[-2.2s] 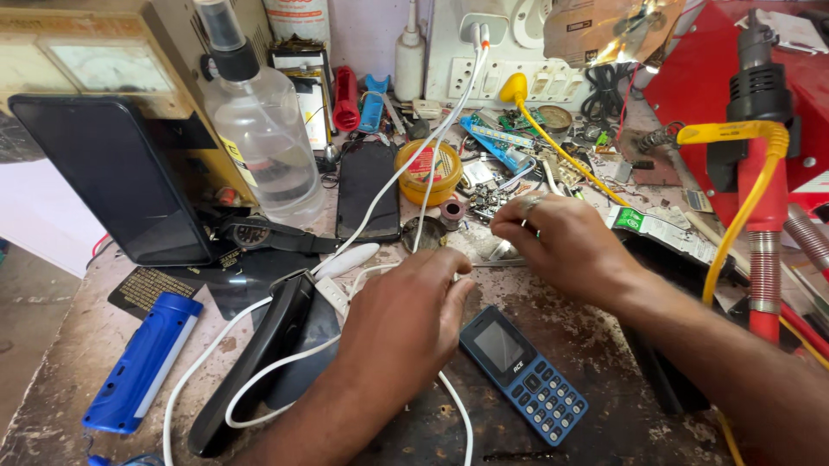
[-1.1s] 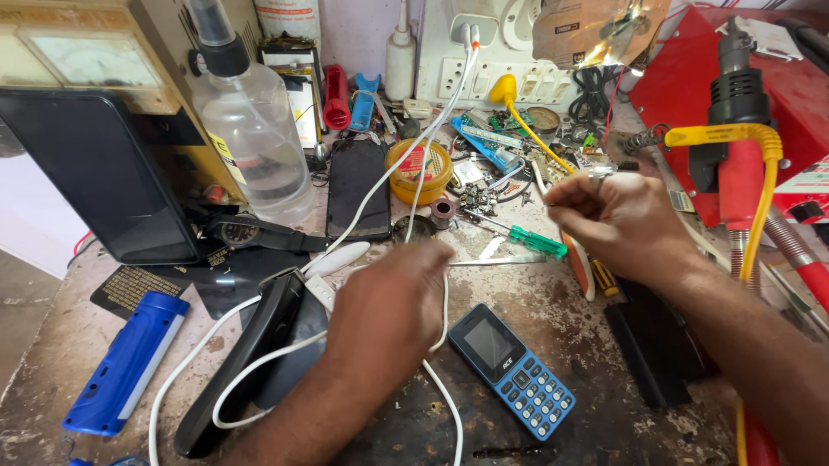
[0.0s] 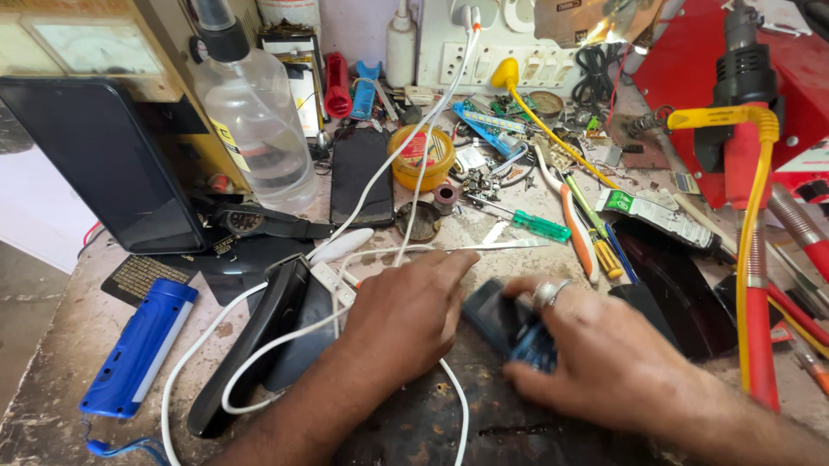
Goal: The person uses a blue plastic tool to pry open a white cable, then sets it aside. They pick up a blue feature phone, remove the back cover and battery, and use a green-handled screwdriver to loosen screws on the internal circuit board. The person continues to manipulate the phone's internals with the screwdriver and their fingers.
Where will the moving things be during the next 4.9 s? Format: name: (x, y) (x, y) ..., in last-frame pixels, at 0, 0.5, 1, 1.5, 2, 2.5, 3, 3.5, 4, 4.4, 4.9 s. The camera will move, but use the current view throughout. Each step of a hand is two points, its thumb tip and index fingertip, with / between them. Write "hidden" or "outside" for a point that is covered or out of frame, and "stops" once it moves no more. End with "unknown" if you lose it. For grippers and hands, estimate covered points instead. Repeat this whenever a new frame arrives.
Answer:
blue feature phone: (510, 330) (512, 297) (510, 298) (491, 281) (492, 279) (490, 277) (508, 294) stops
white cable with orange-trimmed plugs: (236, 302) (236, 302) (236, 302) (236, 302) (198, 322) (199, 318) (199, 328) (201, 300) (222, 307) stops
white cable: (285, 339) (290, 329) (359, 377) (256, 331) (258, 325) (256, 319) (247, 313) (254, 276) (262, 324) stops
left hand: (456, 291)/(467, 262) (468, 267)/(465, 246) (402, 202)/(407, 171) (357, 411)/(369, 374) (224, 451)/(210, 428) (191, 440)/(179, 422) outside/(177, 430) outside/(242, 459) outside/(32, 395) (285, 140)/(486, 129) (483, 198)/(459, 189)
right hand: (508, 369)/(513, 278) (490, 306)/(506, 241) (500, 257)/(505, 229) (474, 317)/(483, 249) (472, 317)/(476, 244) (476, 314)/(481, 244) (454, 416)/(425, 411) outside/(422, 447) (624, 164)/(488, 187) (626, 199)/(517, 156) (527, 204)/(554, 177)

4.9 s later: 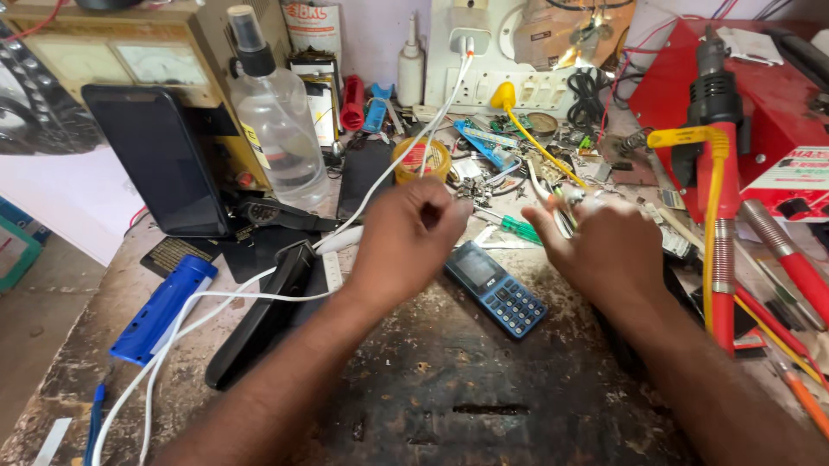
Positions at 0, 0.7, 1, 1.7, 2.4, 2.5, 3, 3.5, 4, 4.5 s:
blue feature phone: (495, 289) (495, 289) (505, 300) (486, 286) (472, 290) (475, 298) (470, 290) stops
blue phone back cover: hidden hidden hidden (498, 291) (479, 299) (481, 308) (478, 298) stops
green-handled screwdriver: (510, 225) (516, 226) (543, 199) (518, 231) stops
left hand: (477, 207)/(457, 199) (464, 247)/(454, 200) (487, 328)/(495, 248) (476, 309)/(474, 280) (474, 343)/(474, 270) (474, 343)/(474, 270) (468, 333)/(470, 264) (469, 334)/(471, 254) (456, 333)/(457, 270) (459, 330)/(461, 266)
right hand: (524, 217)/(550, 193) (529, 240)/(527, 217) (549, 210)/(555, 191) (524, 239)/(536, 224) (479, 311)/(485, 271) (481, 296)/(486, 264) (487, 274)/(501, 244) (526, 236)/(537, 225) (599, 239)/(604, 229) (592, 214)/(594, 203)

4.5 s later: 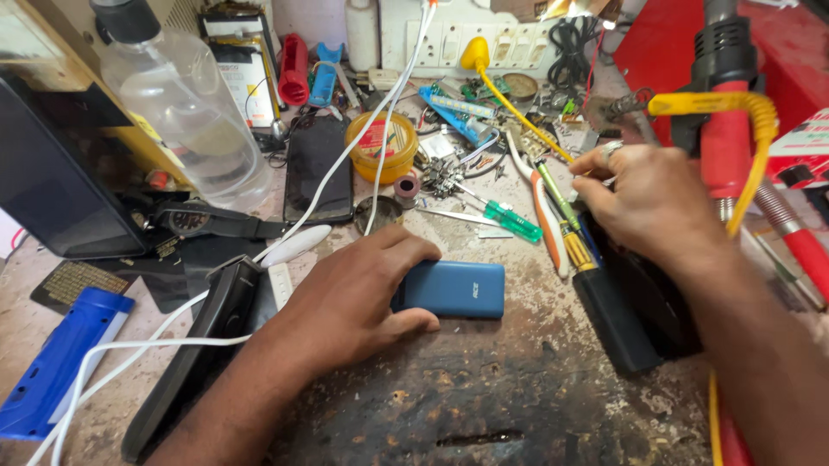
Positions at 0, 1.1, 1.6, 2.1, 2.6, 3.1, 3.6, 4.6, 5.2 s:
blue feature phone: (443, 289) (446, 240) (430, 198) stops
blue phone back cover: (449, 289) (454, 236) (438, 194) (445, 201) (447, 194) (441, 196) (441, 196) (438, 197) (445, 199)
left hand: (434, 329)/(432, 255) (437, 229)/(419, 191) (449, 224)/(373, 126) (460, 233)/(394, 127) (464, 230)/(386, 124) (453, 224)/(386, 126) (456, 229)/(387, 122) (450, 231)/(385, 125) (456, 235)/(389, 123)
right hand: (572, 183)/(573, 171) (483, 299)/(453, 226) (483, 276)/(467, 207) (484, 254)/(465, 214) (475, 251)/(452, 178) (483, 257)/(454, 196) (480, 257)/(453, 200) (474, 260)/(443, 212) (479, 259)/(460, 205)

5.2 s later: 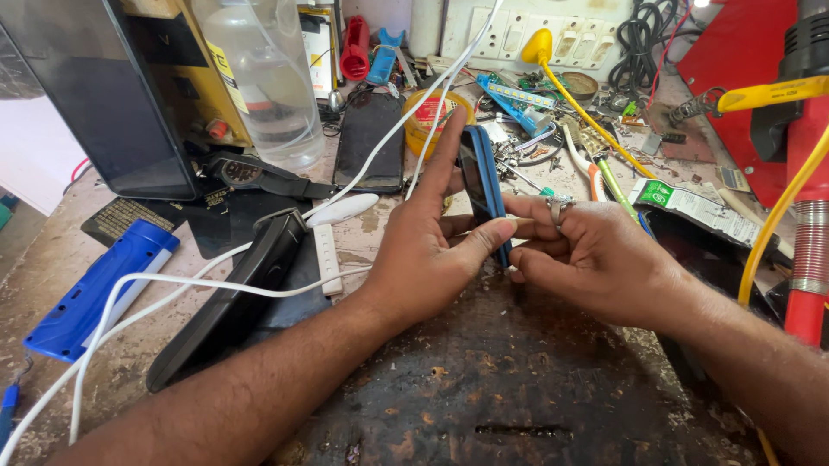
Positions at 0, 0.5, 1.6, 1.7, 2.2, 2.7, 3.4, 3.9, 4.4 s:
left hand: (504, 229)/(450, 108) (501, 246)/(449, 109) (495, 233)/(440, 119) (494, 233)/(439, 117) (498, 248)/(451, 111) (500, 252)/(448, 115) (497, 252)/(452, 109) (483, 220)/(432, 131) (489, 223)/(430, 119)
right hand: (522, 260)/(505, 205) (515, 255)/(494, 197) (522, 266)/(494, 208) (524, 262)/(499, 204) (522, 255)/(500, 211) (518, 260)/(501, 175) (511, 265)/(497, 168) (522, 260)/(496, 184) (522, 256)/(501, 197)

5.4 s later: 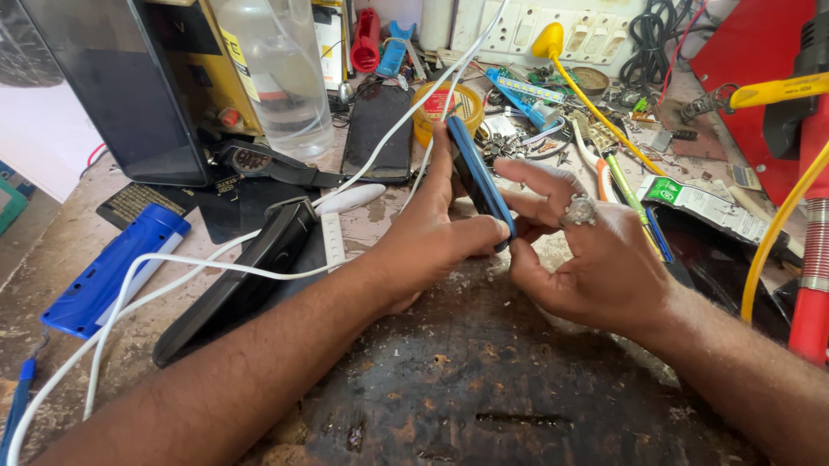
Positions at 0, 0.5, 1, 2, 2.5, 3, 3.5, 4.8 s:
blue feature phone: (479, 181) (477, 186) (477, 191) (490, 184) (510, 204) (534, 222) (529, 206) (533, 216)
blue phone back cover: (487, 179) (482, 184) (482, 189) (500, 182) (523, 204) (546, 225) (550, 209) (572, 211)
left hand: (497, 231)/(431, 128) (490, 224)/(442, 130) (480, 222)/(457, 135) (504, 262)/(459, 107) (511, 282)/(495, 108) (518, 305)/(516, 131) (504, 273)/(513, 123) (496, 265)/(536, 128)
right hand: (517, 242)/(511, 174) (513, 246)/(503, 181) (517, 255)/(500, 180) (527, 247)/(517, 158) (533, 245)/(536, 122) (558, 210)/(564, 144) (574, 197)/(568, 178) (580, 212)/(559, 165)

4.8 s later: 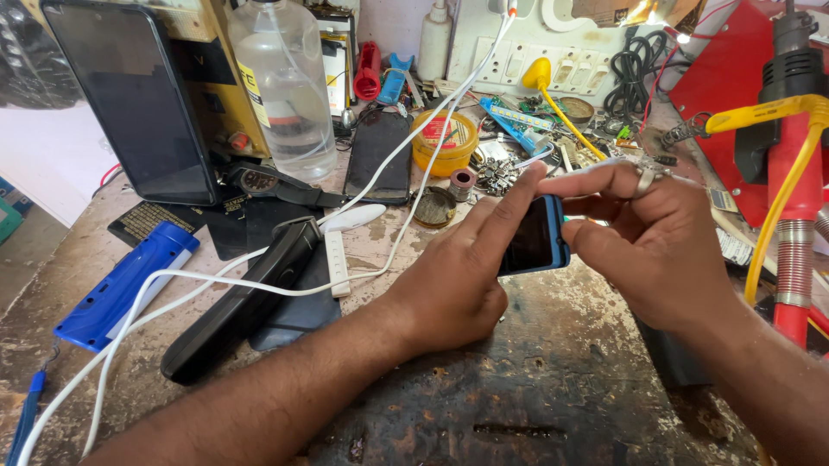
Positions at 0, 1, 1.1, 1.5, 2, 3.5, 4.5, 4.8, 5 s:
blue feature phone: (525, 238) (496, 228) (500, 224) (512, 235) (446, 189) (480, 206) (484, 212) (485, 205) (491, 208)
blue phone back cover: (561, 233) (519, 225) (518, 218) (549, 226) (596, 164) (601, 197) stops
red phone battery: hidden hidden hidden hidden (478, 213) (487, 235) (498, 250) (516, 243) (616, 157)
left hand: (490, 285)/(526, 157) (484, 257)/(446, 141) (506, 270)/(450, 135) (531, 299)/(501, 179) (460, 174)/(475, 193) (474, 210)/(491, 179) (474, 239)/(494, 185) (477, 207)/(493, 188) (478, 203)/(497, 188)
right hand: (569, 234)/(547, 190) (558, 260)/(533, 229) (561, 258)/(528, 201) (576, 232)/(529, 218) (627, 166)/(607, 166) (487, 300)/(516, 168) (494, 288)/(505, 177) (538, 249)/(538, 221) (614, 166)/(617, 162)

